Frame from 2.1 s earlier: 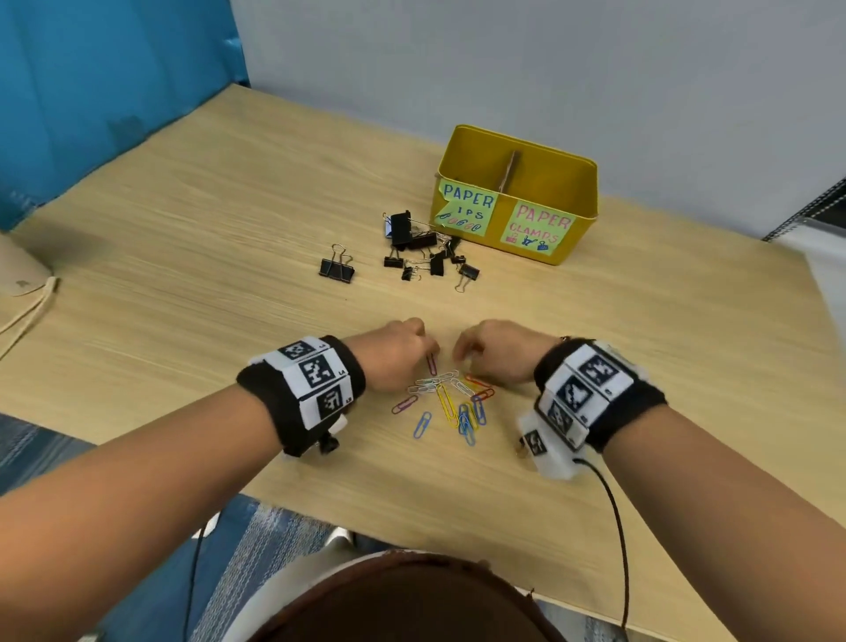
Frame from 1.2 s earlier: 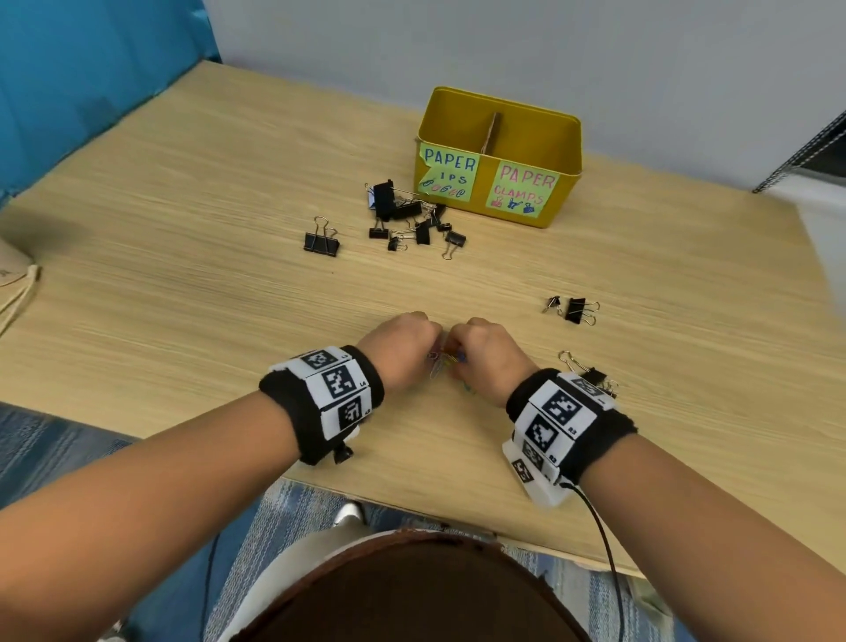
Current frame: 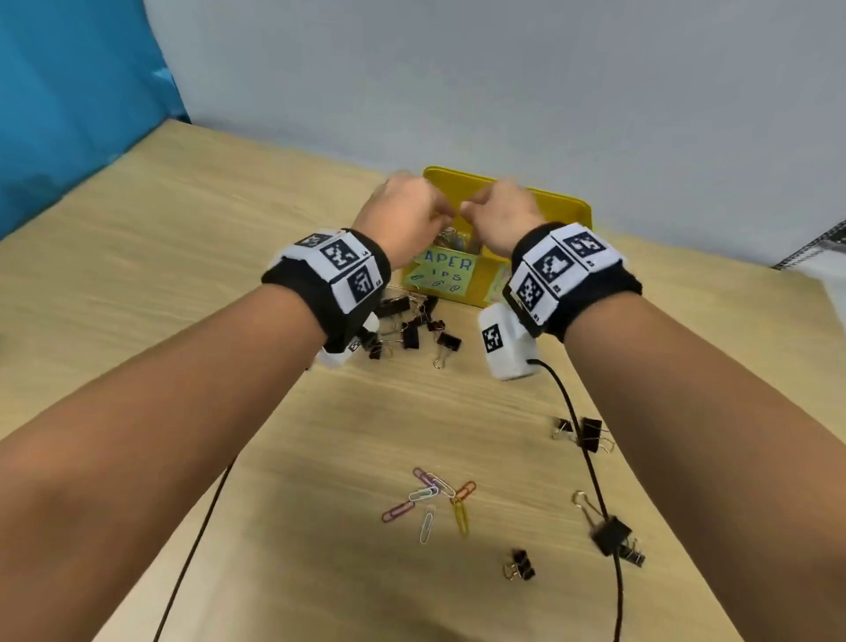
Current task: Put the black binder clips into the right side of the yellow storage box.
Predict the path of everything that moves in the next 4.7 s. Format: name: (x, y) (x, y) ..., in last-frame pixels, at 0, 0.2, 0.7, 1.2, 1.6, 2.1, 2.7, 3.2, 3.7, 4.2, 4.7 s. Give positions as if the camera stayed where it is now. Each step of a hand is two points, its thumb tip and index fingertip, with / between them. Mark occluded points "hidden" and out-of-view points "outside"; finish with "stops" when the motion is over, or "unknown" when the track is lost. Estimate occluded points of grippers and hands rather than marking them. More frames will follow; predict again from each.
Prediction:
small bunch of colored paper clips: (432, 496) (432, 496) (439, 492) (421, 500) (412, 510) (411, 505) (384, 496) (393, 500) (393, 496) (441, 379) hidden
left hand: (449, 215)/(455, 212) (445, 325)/(456, 320) (434, 489)/(439, 472) (402, 496)/(405, 495) (390, 507)/(399, 495) (379, 489)/(383, 488) (351, 487)/(364, 490) (360, 503)/(365, 496) (356, 502)/(357, 494) (378, 404)/(384, 396) (450, 195)/(447, 199)
right hand: (465, 197)/(466, 208) (470, 275)/(463, 278) (458, 514)/(459, 485) (461, 510)/(444, 480) (442, 520)/(431, 509) (435, 523)/(433, 511) (396, 508)/(388, 476) (395, 501)/(392, 475) (397, 502)/(394, 485) (443, 390)/(446, 377) (477, 187)/(464, 192)

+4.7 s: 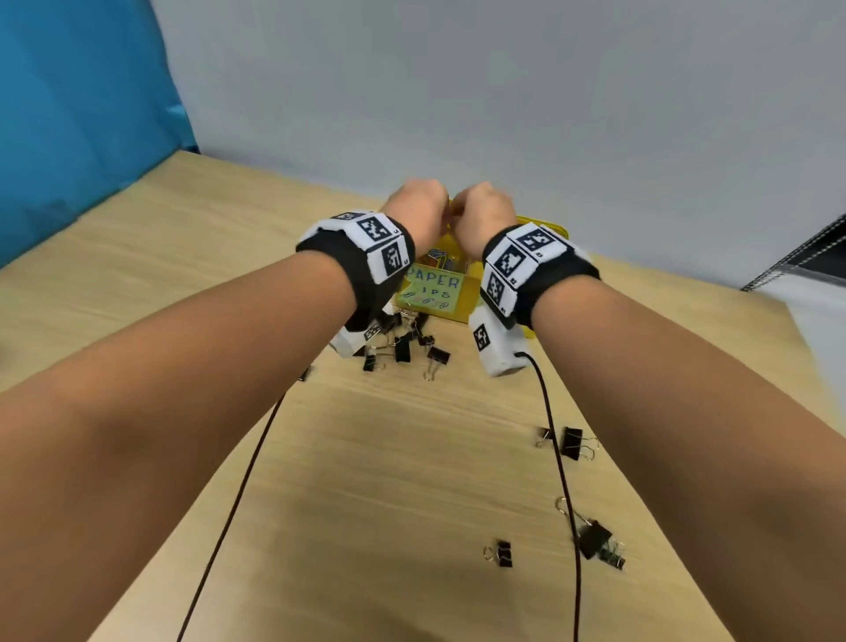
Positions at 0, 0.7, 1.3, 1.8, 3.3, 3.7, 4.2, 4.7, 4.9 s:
small black binder clip: (546, 436) (546, 436) (546, 436) (527, 441) hidden hidden hidden hidden hidden
medium black binder clip: (572, 442) (572, 442) (570, 478) (571, 481) hidden hidden hidden hidden hidden
pair of black binder clips: (595, 539) (595, 539) (607, 565) (603, 565) hidden hidden hidden hidden hidden
bunch of black binder clips: (400, 340) (400, 340) (400, 340) (400, 340) (403, 352) (397, 377) (390, 365) (394, 355) (421, 344)
medium black binder clip: (438, 356) (438, 356) (438, 356) (438, 356) (438, 356) (438, 356) (438, 354) (444, 363) (472, 380)
left hand: (439, 220)/(437, 223) (495, 554)/(517, 480) (548, 456)/(571, 423) (526, 459)/(539, 446) (400, 371)/(415, 345) (397, 397)/(410, 375) (390, 395)/(404, 358) (393, 382)/(406, 350) (422, 370)/(438, 339)
right hand: (463, 212)/(452, 217) (540, 457)/(521, 399) (571, 539)/(573, 468) (566, 516)/(558, 479) (531, 502)/(523, 488) (551, 542)/(539, 525) (446, 364)/(445, 342) (442, 368)/(433, 354) (469, 387)/(466, 372)

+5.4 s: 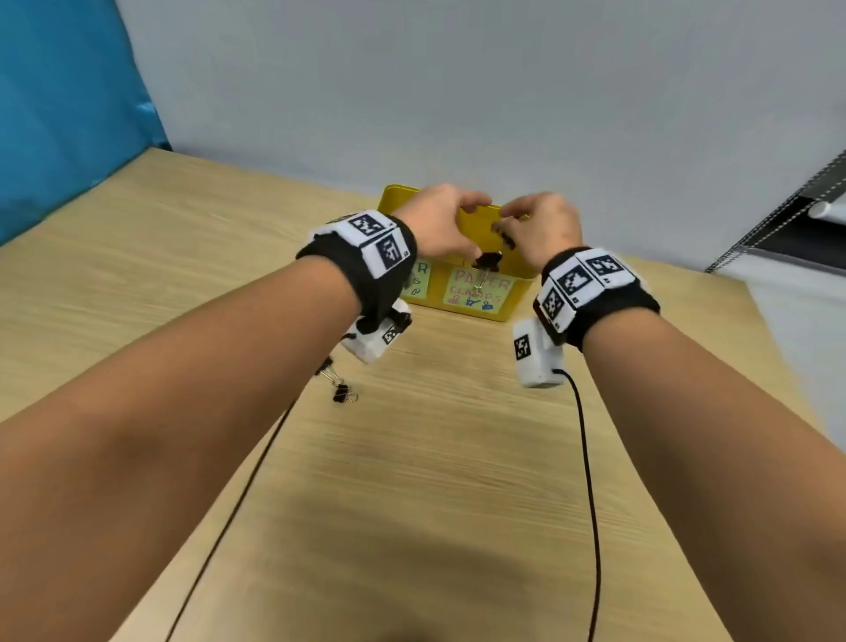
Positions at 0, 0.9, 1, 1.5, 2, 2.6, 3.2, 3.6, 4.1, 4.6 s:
wide black binder clip: hidden (337, 361) (338, 361) (346, 347) (481, 212) hidden hidden hidden hidden hidden
small black binder clip: (341, 393) (341, 393) (341, 393) (407, 371) hidden hidden hidden hidden hidden hidden
large black binder clip: (346, 308) (346, 308) (346, 308) (346, 308) (348, 306) (350, 304) (353, 334) (353, 339) (322, 274) (506, 237)
medium black binder clip: hidden (479, 340) (479, 340) (479, 340) (479, 340) (443, 352) (423, 347) (442, 310) hidden hidden
small black binder clip: (392, 309) (392, 309) (392, 309) (392, 309) (392, 309) (392, 309) (392, 309) (392, 309) (379, 303) (461, 344)
left hand: (481, 252)/(489, 199) (341, 378)/(347, 344) (337, 377)/(346, 350) (347, 361)/(356, 338) (483, 219)/(490, 193) (359, 316)/(350, 274) (357, 350)/(361, 325) (351, 361)/(360, 333) (320, 296)/(329, 270) (499, 260)/(505, 227)
right hand: (507, 215)/(500, 207) (331, 384)/(357, 330) (332, 402)/(354, 345) (408, 375)/(398, 366) (501, 234)/(491, 222) (441, 359)/(438, 347) (432, 343)/(421, 342) (430, 313)/(427, 295) (394, 317)/(384, 304) (459, 351)/(453, 348)

